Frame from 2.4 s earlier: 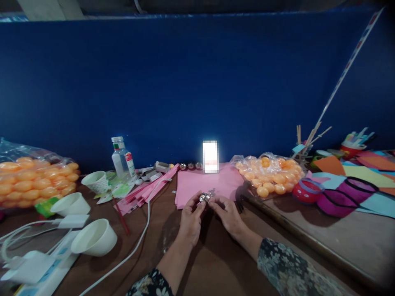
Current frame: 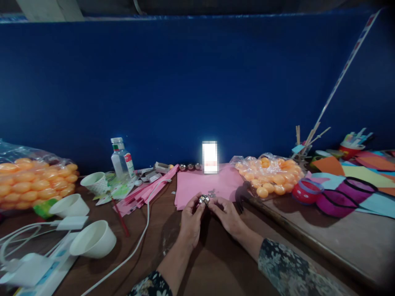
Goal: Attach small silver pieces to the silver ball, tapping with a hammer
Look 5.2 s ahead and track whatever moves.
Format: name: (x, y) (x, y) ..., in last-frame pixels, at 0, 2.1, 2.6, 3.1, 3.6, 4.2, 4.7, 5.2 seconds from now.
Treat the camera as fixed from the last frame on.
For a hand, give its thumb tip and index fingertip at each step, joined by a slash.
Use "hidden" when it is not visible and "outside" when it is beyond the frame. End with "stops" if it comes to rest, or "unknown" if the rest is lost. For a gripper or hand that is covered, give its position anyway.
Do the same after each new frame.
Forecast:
left hand: (205, 203)/(201, 193) (205, 203)/(203, 192) (206, 202)/(206, 194) (204, 202)/(203, 193) (204, 202)/(202, 194) (204, 201)/(205, 194) (204, 201)/(204, 194) (206, 206)/(207, 198)

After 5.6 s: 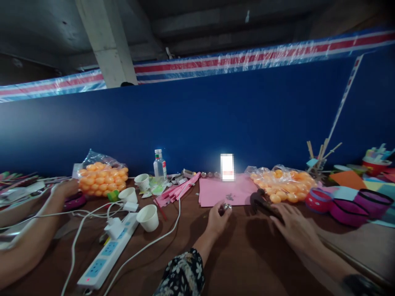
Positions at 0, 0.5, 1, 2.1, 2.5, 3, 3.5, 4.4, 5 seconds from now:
silver ball: (224, 207) (221, 202) (225, 203) (223, 197) (223, 199) stops
claw hammer with wooden handle: (285, 220) (280, 217) (258, 208) (249, 209) (247, 210) (253, 208) (253, 209) (253, 208) (253, 206)
left hand: (231, 209)/(227, 201) (227, 204)/(222, 195) (231, 208)/(224, 197) (221, 198)/(222, 195) (221, 199)/(223, 197) (219, 199)/(222, 197) (222, 200)/(221, 193) (224, 202)/(221, 192) (227, 204)/(222, 195)
right hand: (275, 215)/(272, 207) (276, 215)/(268, 203) (261, 217)/(260, 221) (252, 218)/(246, 212) (250, 220)/(244, 215) (252, 219)/(250, 220) (252, 221)/(253, 225) (254, 222)/(253, 225) (253, 221)/(249, 221)

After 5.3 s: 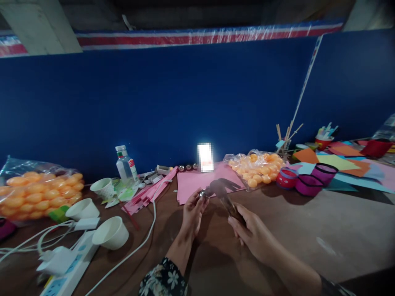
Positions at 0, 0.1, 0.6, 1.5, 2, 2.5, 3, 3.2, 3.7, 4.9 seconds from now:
claw hammer with wooden handle: (230, 206) (230, 206) (232, 204) (251, 197) (254, 196) (266, 202) stops
small silver piece: hidden hidden hidden hidden hidden hidden hidden (207, 187) (210, 197) (208, 200)
right hand: (231, 218)/(228, 215) (232, 219)/(229, 217) (234, 216)/(231, 217) (247, 195)/(242, 185) (249, 195)/(244, 184) (223, 183)/(223, 183) (211, 183)/(212, 183) (213, 187)/(213, 189) (214, 199)/(210, 199) (213, 202)/(210, 203)

